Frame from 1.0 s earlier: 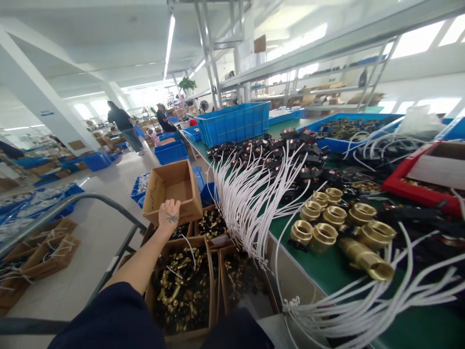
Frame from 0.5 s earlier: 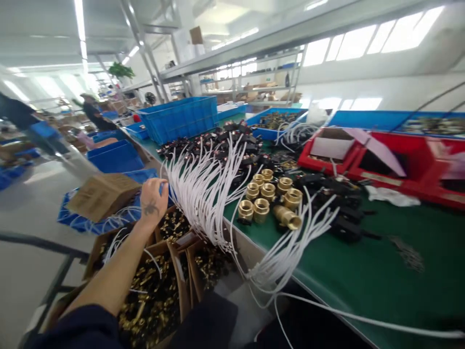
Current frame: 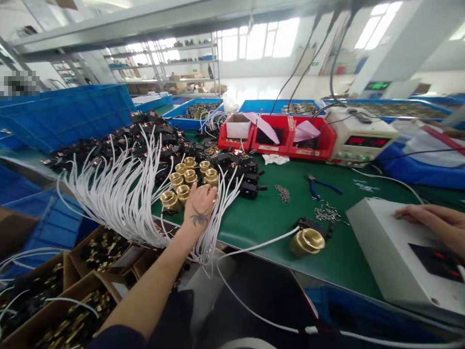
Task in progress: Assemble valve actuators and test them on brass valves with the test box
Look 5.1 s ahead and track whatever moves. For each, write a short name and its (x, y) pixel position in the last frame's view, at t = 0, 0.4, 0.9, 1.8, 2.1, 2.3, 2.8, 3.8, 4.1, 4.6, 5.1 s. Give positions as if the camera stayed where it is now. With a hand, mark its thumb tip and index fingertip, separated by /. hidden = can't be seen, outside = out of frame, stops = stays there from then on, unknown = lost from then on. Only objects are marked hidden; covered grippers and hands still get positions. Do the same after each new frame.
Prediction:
brass valve with black actuator and white cable: (310, 238) (310, 238) (310, 242) (330, 273) (346, 302) (353, 313) (356, 316) (349, 315) (352, 322) (351, 324) (347, 324)
brass valve body: (188, 197) (169, 200) (172, 208) stops
left hand: (217, 196)/(214, 188) (211, 185)/(205, 178) (318, 225)/(307, 223) (341, 258)/(315, 245) (342, 265)/(336, 273) (343, 267)/(339, 279) (346, 268)/(347, 280) (334, 264)/(337, 277) (336, 265)/(338, 278) (335, 266)/(340, 283) (337, 269)/(333, 273)

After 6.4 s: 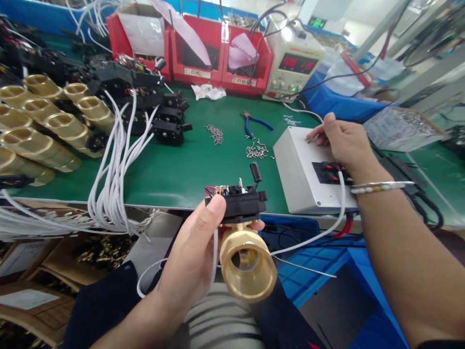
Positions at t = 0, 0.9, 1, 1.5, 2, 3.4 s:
brass valve with black actuator and white cable: (243, 244) (243, 240) (243, 240) (242, 241) hidden (247, 226)
left hand: (224, 187)/(249, 203) (226, 197)/(252, 212) stops
right hand: (324, 115)/(306, 139) (323, 106)/(308, 140) (321, 104)/(308, 140) (321, 104)/(307, 139) (322, 104)/(309, 139) (301, 135)/(304, 134)

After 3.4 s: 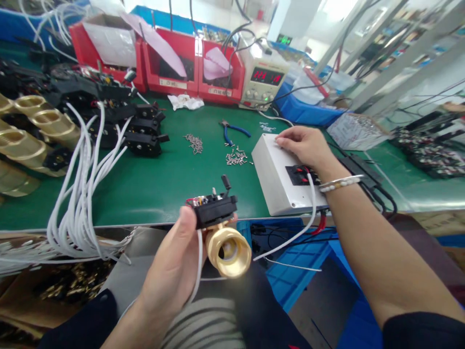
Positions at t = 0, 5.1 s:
brass valve with black actuator and white cable: (224, 236) (209, 193)
left hand: (192, 199)/(219, 204) (218, 193)/(208, 170)

